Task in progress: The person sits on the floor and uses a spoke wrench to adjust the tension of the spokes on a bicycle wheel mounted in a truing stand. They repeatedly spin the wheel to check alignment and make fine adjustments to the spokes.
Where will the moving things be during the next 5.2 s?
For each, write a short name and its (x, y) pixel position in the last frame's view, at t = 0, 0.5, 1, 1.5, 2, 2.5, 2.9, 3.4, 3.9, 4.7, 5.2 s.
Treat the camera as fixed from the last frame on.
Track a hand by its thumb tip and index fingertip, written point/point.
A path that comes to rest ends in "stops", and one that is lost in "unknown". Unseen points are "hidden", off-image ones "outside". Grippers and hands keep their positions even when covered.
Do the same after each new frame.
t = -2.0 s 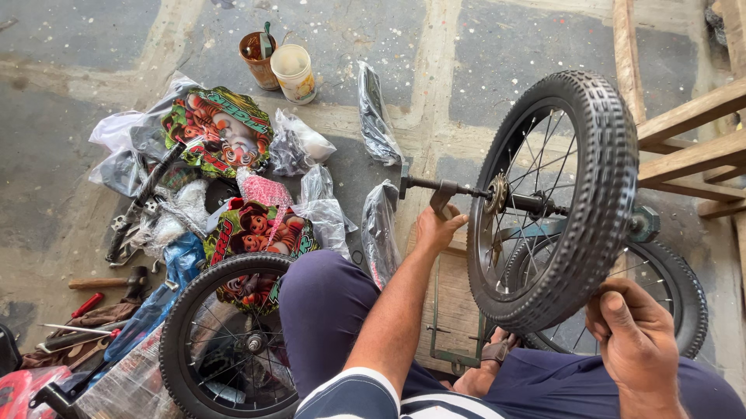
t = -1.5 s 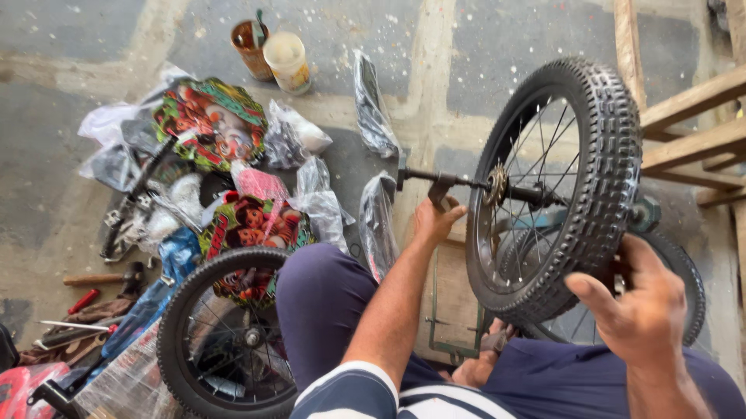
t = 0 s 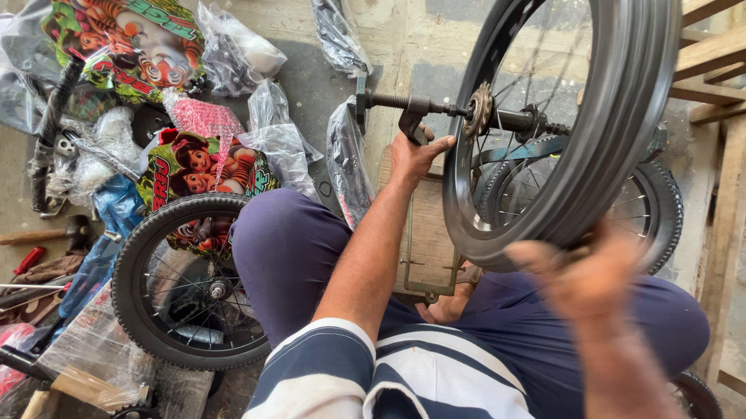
right hand: (526, 254)/(559, 211) (462, 261)/(470, 251) (460, 266)/(468, 256) (458, 267)/(468, 258) (459, 269)/(470, 257) (459, 269)/(470, 257) (460, 269)/(469, 258) (458, 269)/(470, 257) (459, 268)/(469, 255) (454, 261)/(470, 243) (455, 256)/(462, 248)

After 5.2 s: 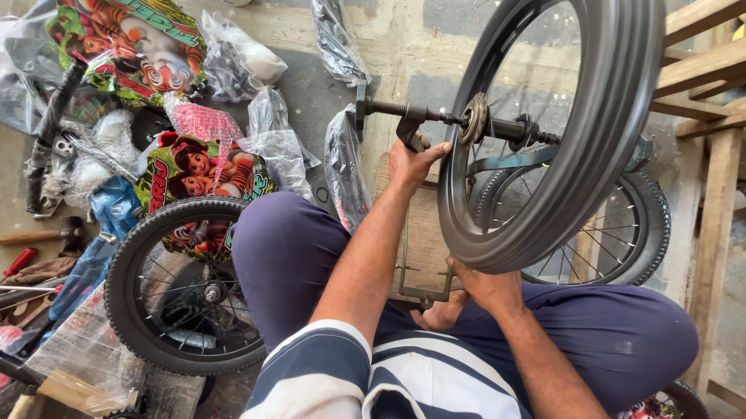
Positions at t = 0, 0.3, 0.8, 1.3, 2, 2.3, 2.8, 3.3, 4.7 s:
right hand: (451, 260)/(458, 252) (452, 261)/(457, 254) (447, 261)/(458, 260) (440, 256)/(463, 236) (440, 261)/(464, 237) (439, 260)/(461, 237) (604, 285)/(591, 245) (453, 265)/(468, 259) (470, 264)/(474, 245)

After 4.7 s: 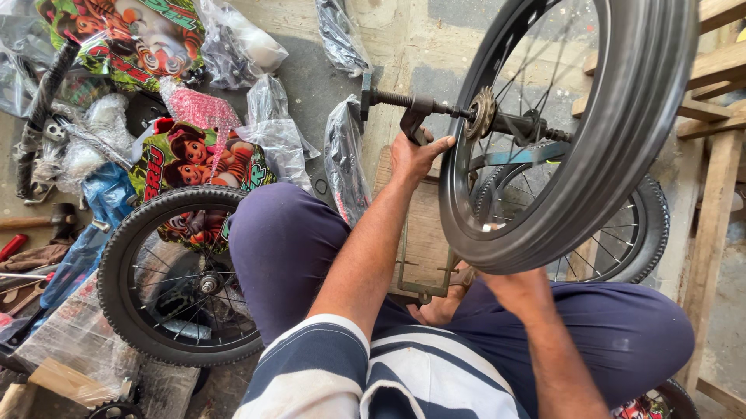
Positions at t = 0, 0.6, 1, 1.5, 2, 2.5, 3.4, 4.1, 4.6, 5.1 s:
black spoked bicycle wheel with sprocket: (563, 125) (560, 126) (561, 125) (558, 123) (545, 123) (552, 123) (554, 117) (556, 109) (558, 115) (563, 115)
left hand: (454, 142)/(429, 144) (453, 141)/(428, 144) (455, 141)/(429, 145) (457, 173)/(454, 156) (497, 180)/(498, 169) (510, 185)/(510, 175) (506, 206)/(494, 186) (507, 211)/(516, 191) (492, 207)/(489, 179) (481, 158)/(474, 143)
right hand: (469, 261)/(474, 241) (481, 261)/(482, 239) (459, 269)/(470, 249) (507, 241)/(498, 234) (481, 179)/(482, 169) (490, 210)/(498, 197) (486, 255)/(489, 240) (484, 265)/(497, 245) (507, 203)/(499, 190) (500, 185)/(504, 171)

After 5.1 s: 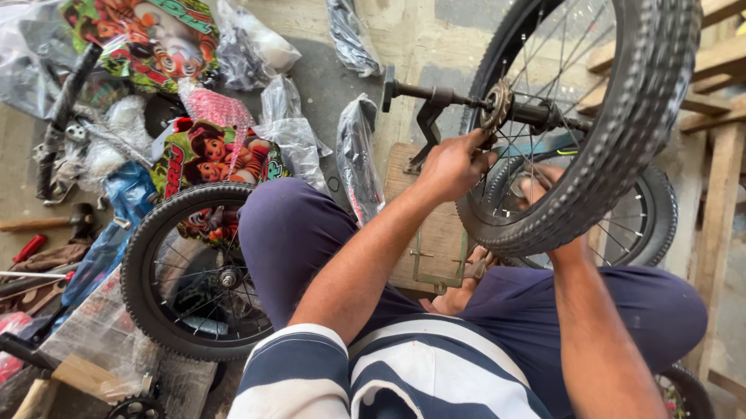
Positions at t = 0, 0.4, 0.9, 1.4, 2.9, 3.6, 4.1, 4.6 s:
black spoked bicycle wheel with sprocket: (574, 114) (565, 107) (561, 111) (558, 110) (552, 119) (549, 118) (569, 106) (568, 123)
left hand: (494, 157)/(486, 143) (494, 161)/(488, 146) (498, 161)/(490, 147) (498, 164)/(487, 147) (510, 166)/(501, 164) (508, 169)/(500, 162) (512, 160)/(499, 152) (487, 156)/(479, 130)
right hand: (512, 184)/(515, 171) (488, 183)/(495, 171) (475, 205)/(485, 187) (487, 193)/(486, 173) (482, 178)/(480, 185) (490, 179)/(489, 174) (485, 179)/(485, 165) (505, 173)/(507, 161)

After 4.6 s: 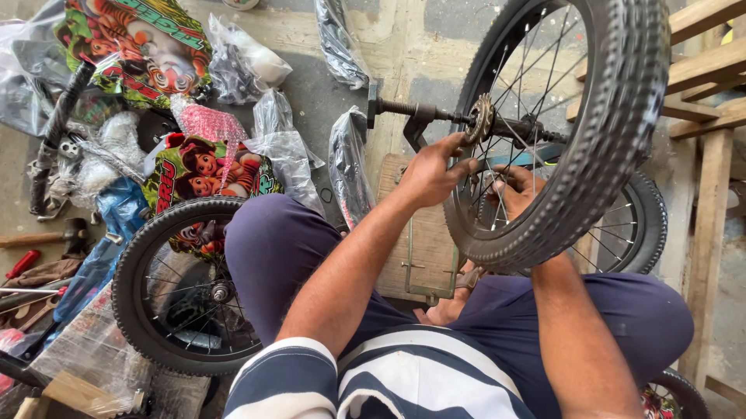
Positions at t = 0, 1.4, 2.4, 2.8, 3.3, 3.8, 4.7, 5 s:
small round metal spoke wrench: (494, 183) (485, 187) (548, 208) (600, 224) (536, 272) hidden hidden hidden
left hand: (474, 163)/(465, 137) (476, 176)/(469, 159) (445, 150)/(427, 148) (445, 148)/(423, 142) stops
right hand: (494, 178)/(496, 166) (466, 192)/(470, 188) (582, 185)/(573, 179) (564, 232)/(577, 179) (486, 272)/(500, 247) (550, 193)/(543, 181) (491, 236)/(494, 206) (498, 229)/(499, 204)

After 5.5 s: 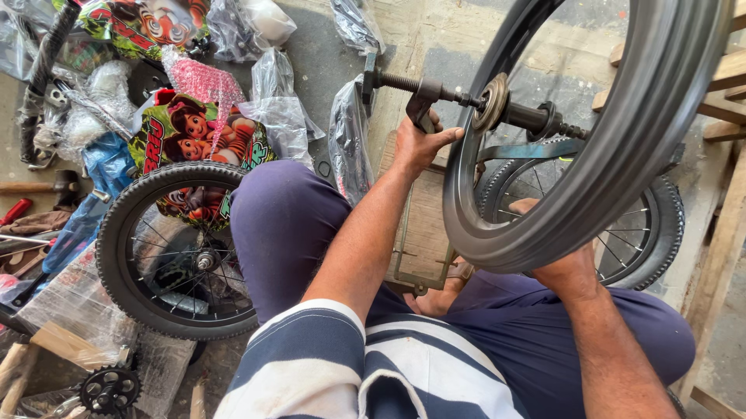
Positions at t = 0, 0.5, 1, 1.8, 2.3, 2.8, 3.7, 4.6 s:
small round metal spoke wrench: hidden hidden hidden hidden hidden hidden (504, 177) (483, 168)
left hand: (463, 132)/(437, 124) (465, 133)/(438, 126) (463, 133)/(438, 127) (464, 133)/(438, 126) (465, 133)/(440, 125) (465, 133)/(440, 126) (464, 179)/(449, 185) (463, 181)/(447, 187)
right hand: (507, 234)/(515, 208) (508, 236)/(514, 211) (480, 262)/(486, 238) (460, 276)/(478, 250) (463, 270)/(479, 252) (468, 276)/(479, 253) (505, 178)/(505, 169) (484, 172)/(489, 155)

